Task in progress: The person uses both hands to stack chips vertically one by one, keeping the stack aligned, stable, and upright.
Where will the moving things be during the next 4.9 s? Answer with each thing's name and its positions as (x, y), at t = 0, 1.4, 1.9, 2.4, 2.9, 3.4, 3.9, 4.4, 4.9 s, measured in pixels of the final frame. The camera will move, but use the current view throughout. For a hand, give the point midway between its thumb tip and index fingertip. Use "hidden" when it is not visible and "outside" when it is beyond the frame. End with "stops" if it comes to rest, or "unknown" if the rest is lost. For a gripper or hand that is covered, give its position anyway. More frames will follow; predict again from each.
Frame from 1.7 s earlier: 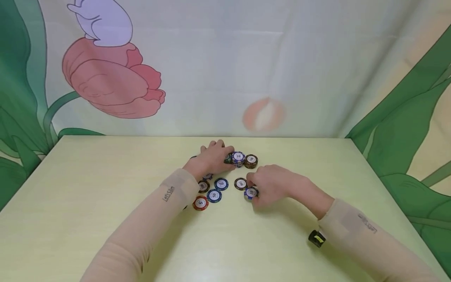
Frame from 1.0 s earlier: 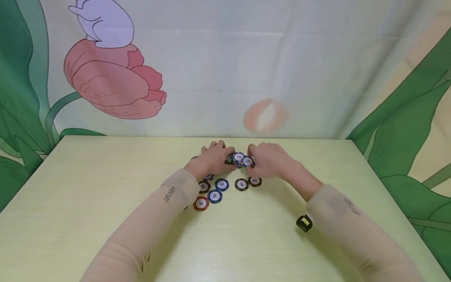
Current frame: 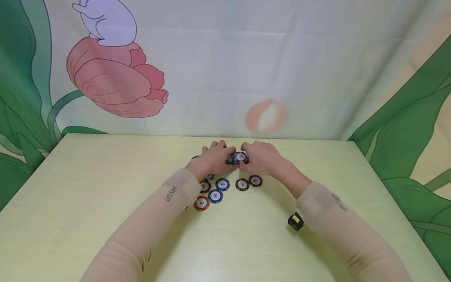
black and orange poker chip: (255, 181) (255, 181) (255, 181) (255, 181) (255, 180) (256, 181) (258, 179) (258, 165) (256, 160)
left hand: (231, 157) (230, 157) (233, 157) (238, 159) stops
right hand: (236, 157) (241, 155) (250, 166) (250, 177) (250, 178) (250, 178) (253, 177) (253, 164) (250, 161)

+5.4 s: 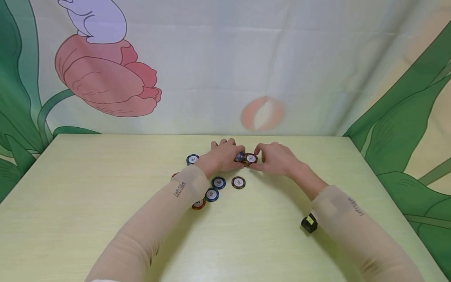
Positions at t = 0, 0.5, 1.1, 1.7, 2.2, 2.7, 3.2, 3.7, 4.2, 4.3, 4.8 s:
black and orange poker chip: (238, 183) (238, 183) (238, 183) (238, 183) (238, 183) (239, 182) (247, 181) (251, 179) (251, 178) (251, 178) (251, 173)
right hand: (245, 160) (244, 159) (243, 158) (243, 159) (245, 167) (236, 178) (241, 177) (245, 176) (245, 178) (245, 178) (245, 172)

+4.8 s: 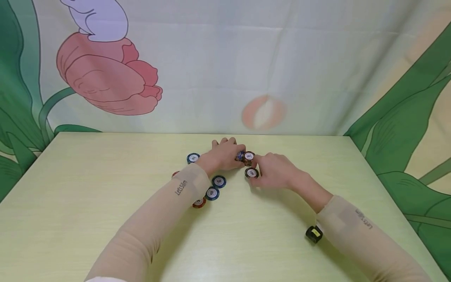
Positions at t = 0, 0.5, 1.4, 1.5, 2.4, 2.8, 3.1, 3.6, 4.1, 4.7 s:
black and orange poker chip: (252, 172) (254, 160) (252, 157) stops
left hand: (238, 157) (238, 157) (238, 157) (238, 157) (238, 157) (238, 157) (237, 156) (231, 151) (218, 148) (199, 156)
right hand: (246, 171) (246, 160) (245, 156) (245, 156) (244, 157) (244, 156) (243, 155) (241, 158) (233, 168) (228, 173)

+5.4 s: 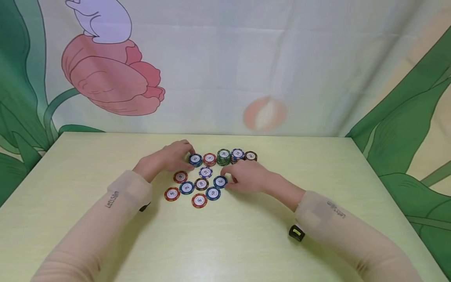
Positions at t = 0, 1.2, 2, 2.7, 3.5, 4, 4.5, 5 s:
blue poker chip: (221, 182) (221, 181) (214, 170) (203, 165) (197, 160) stops
right hand: (219, 177) (219, 178) (213, 169) (204, 166) (199, 163) (199, 162) stops

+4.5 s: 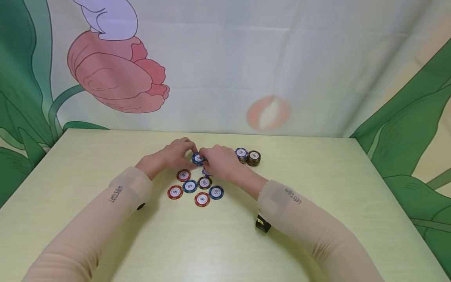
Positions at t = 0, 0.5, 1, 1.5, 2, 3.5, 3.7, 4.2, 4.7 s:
blue poker chip: (216, 192) (216, 192) (216, 192) (216, 192) (216, 192) (220, 187) (218, 182) (211, 171) (203, 163)
right hand: (201, 159) (201, 157) (202, 160) (208, 173) (214, 184) (219, 185) (216, 180) (211, 171) (205, 164)

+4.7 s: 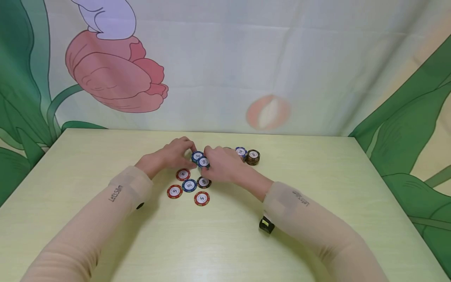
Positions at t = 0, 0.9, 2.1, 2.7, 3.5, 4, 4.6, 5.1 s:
left hand: (194, 158) (194, 159) (194, 158) (194, 158) (194, 158) (195, 157) (203, 156) (207, 156)
right hand: (205, 163) (200, 160) (200, 158) (200, 157) (212, 161) (214, 173) (206, 192) (207, 195)

